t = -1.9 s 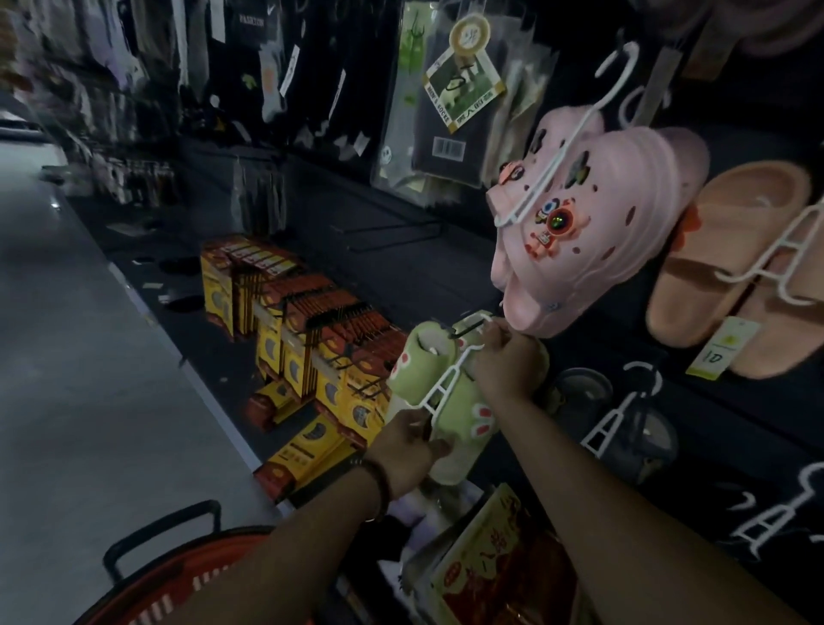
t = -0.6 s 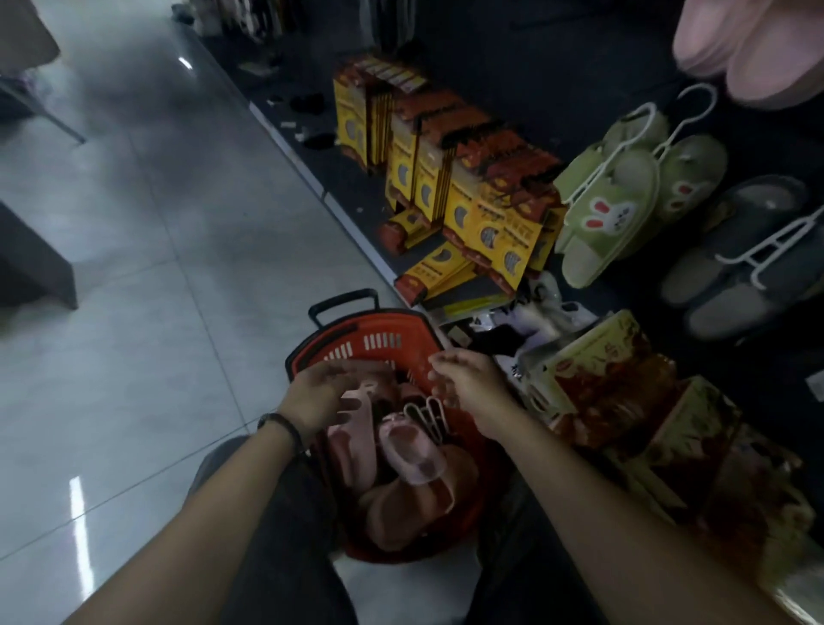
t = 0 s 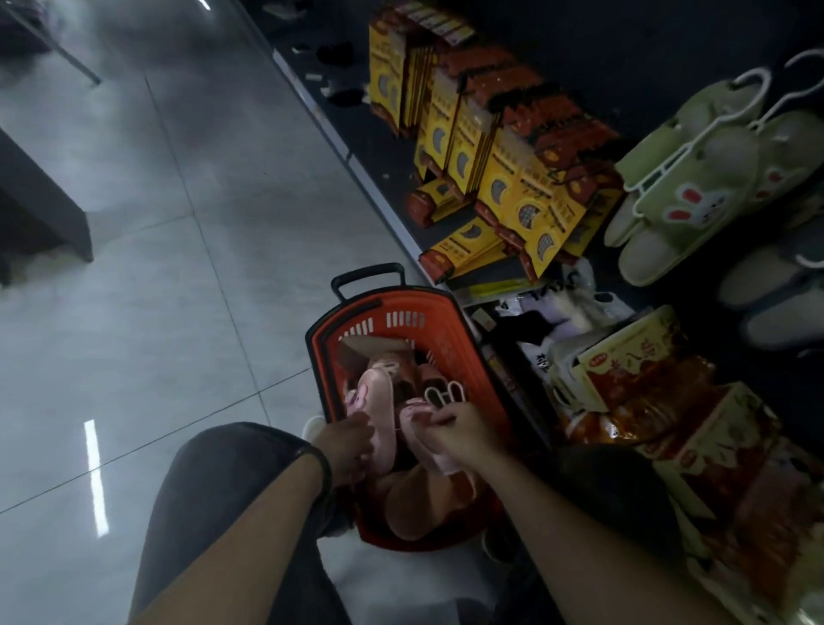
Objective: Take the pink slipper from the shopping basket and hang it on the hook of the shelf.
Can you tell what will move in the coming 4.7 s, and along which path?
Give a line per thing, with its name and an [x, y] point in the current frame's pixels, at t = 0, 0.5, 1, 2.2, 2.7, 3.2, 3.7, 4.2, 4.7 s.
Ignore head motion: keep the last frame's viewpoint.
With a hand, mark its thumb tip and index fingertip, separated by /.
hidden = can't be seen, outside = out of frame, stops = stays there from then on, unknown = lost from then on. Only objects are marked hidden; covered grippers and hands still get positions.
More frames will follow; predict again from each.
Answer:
pink cartoon slippers: [397, 425] [396, 414] [395, 420] [405, 438] [403, 428] [376, 401] [359, 398] [360, 380] [355, 369]
right hand: [416, 425]/[425, 436] [407, 412]/[409, 409] [432, 413]/[431, 401] [436, 426]/[436, 413] [439, 414]/[430, 384] [420, 399]/[404, 363] [436, 400]/[434, 389] [456, 412]/[459, 405] [436, 412]/[444, 408]

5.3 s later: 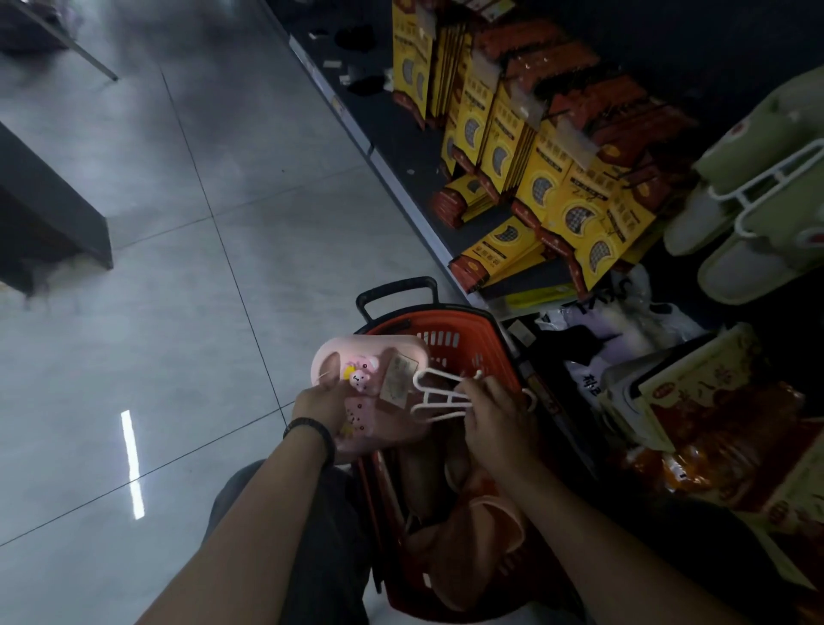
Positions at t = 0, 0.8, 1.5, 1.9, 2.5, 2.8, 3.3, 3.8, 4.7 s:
pink cartoon slippers: [371, 390] [376, 393] [378, 397] [385, 401] [392, 407] [396, 408] [398, 404] [406, 388] [478, 422]
white plastic slipper hanger: [451, 397] [393, 386] [410, 383] [408, 401] [401, 402] [402, 402] [402, 400] [415, 388] [491, 436]
left hand: [352, 377]/[342, 374] [362, 383]/[353, 400] [355, 374]/[346, 398] [358, 368]/[361, 396] [367, 368]/[382, 406] [376, 371]/[387, 407] [381, 381]/[384, 406] [379, 382]/[374, 400] [498, 352]/[487, 361]
right hand: [470, 415]/[461, 392] [397, 404]/[404, 384] [434, 396]/[437, 392] [440, 414]/[432, 404] [442, 424]/[427, 404] [444, 417]/[425, 404] [442, 407]/[429, 400] [453, 401]/[438, 393] [531, 378]/[524, 349]

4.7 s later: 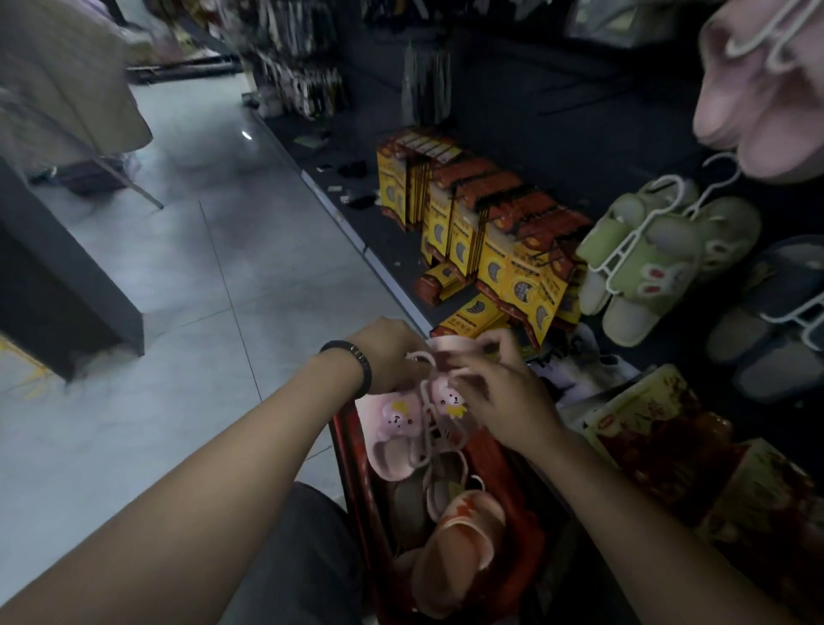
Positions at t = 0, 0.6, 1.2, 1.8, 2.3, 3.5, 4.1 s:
pink cartoon slippers: [422, 412] [440, 402] [453, 369] [473, 345] [522, 362] hidden hidden
white plastic slipper hanger: [426, 415] [444, 393] [473, 324] [486, 328] [563, 348] hidden hidden
left hand: [430, 364]/[426, 372] [470, 310]/[452, 323] [481, 267]/[461, 304] [496, 249]/[478, 281] [583, 240]/[559, 269] unknown
right hand: [455, 381]/[449, 364] [491, 372]/[487, 383] [430, 397]/[443, 345] [459, 367]/[464, 324] [588, 306]/[607, 297] unknown

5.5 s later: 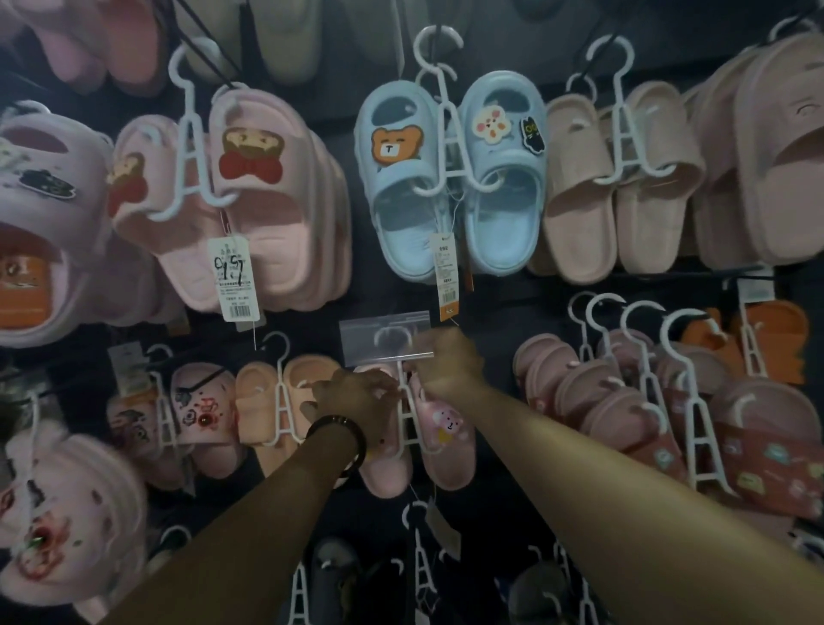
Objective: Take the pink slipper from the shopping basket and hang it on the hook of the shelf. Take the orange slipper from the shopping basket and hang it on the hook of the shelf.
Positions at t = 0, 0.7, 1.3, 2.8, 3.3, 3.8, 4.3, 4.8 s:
pink cartoon slippers: [416, 432] [414, 451] [376, 447] hidden hidden hidden hidden hidden
white plastic slipper hanger: [406, 406] [407, 418] [382, 389] hidden hidden hidden hidden hidden
left hand: [401, 387]/[403, 393] [403, 412]/[405, 415] [315, 522]/[314, 517] unknown
right hand: [410, 357]/[407, 363] [412, 362]/[413, 378] [365, 446]/[366, 450] outside outside outside outside outside

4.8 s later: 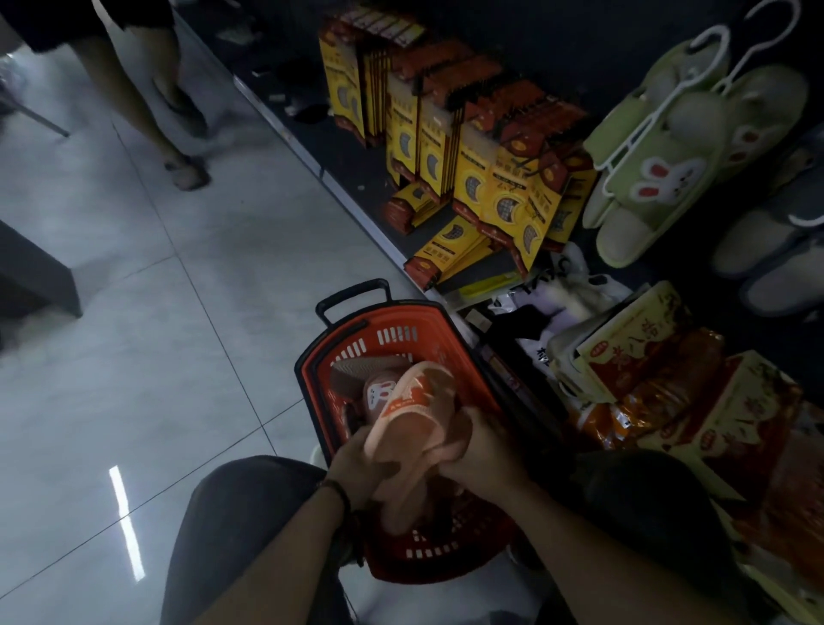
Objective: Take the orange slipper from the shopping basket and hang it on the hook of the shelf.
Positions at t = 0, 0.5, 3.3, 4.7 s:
orange zigzag slippers: [412, 432] [391, 406] [345, 405] [336, 397]
left hand: [400, 468]/[386, 428] [370, 447]/[361, 404] [310, 398]/[315, 382] [297, 383]/[292, 381]
right hand: [436, 466]/[452, 429] [418, 428]/[427, 360] [449, 411]/[457, 414] [513, 339]/[526, 367]

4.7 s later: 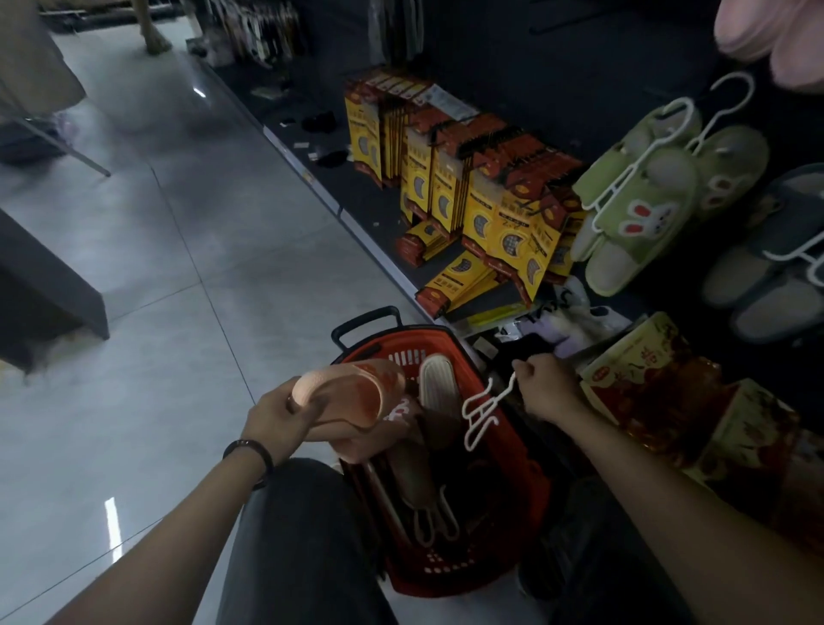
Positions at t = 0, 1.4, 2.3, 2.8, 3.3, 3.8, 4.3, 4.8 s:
orange zigzag slippers: [358, 407] [362, 410] [353, 414] [349, 433] [346, 433] [353, 427] [375, 420] [387, 398]
white plastic slipper hanger: [487, 410] [458, 396] [446, 341] [393, 381] [344, 402] [353, 427] [381, 407] [399, 381]
left hand: [324, 393]/[319, 392] [329, 400]/[322, 401] [306, 382]/[295, 399] [309, 413]/[303, 424] [299, 422]/[308, 437] [288, 420]/[311, 434] [301, 420]/[321, 432] [319, 404]/[331, 416]
right hand: [519, 359]/[532, 384] [453, 451]/[449, 459] [464, 391]/[453, 396] [423, 418]/[416, 413] [403, 398]/[391, 396] [406, 400]/[396, 409] [433, 379]/[428, 389] [454, 339]/[449, 352]

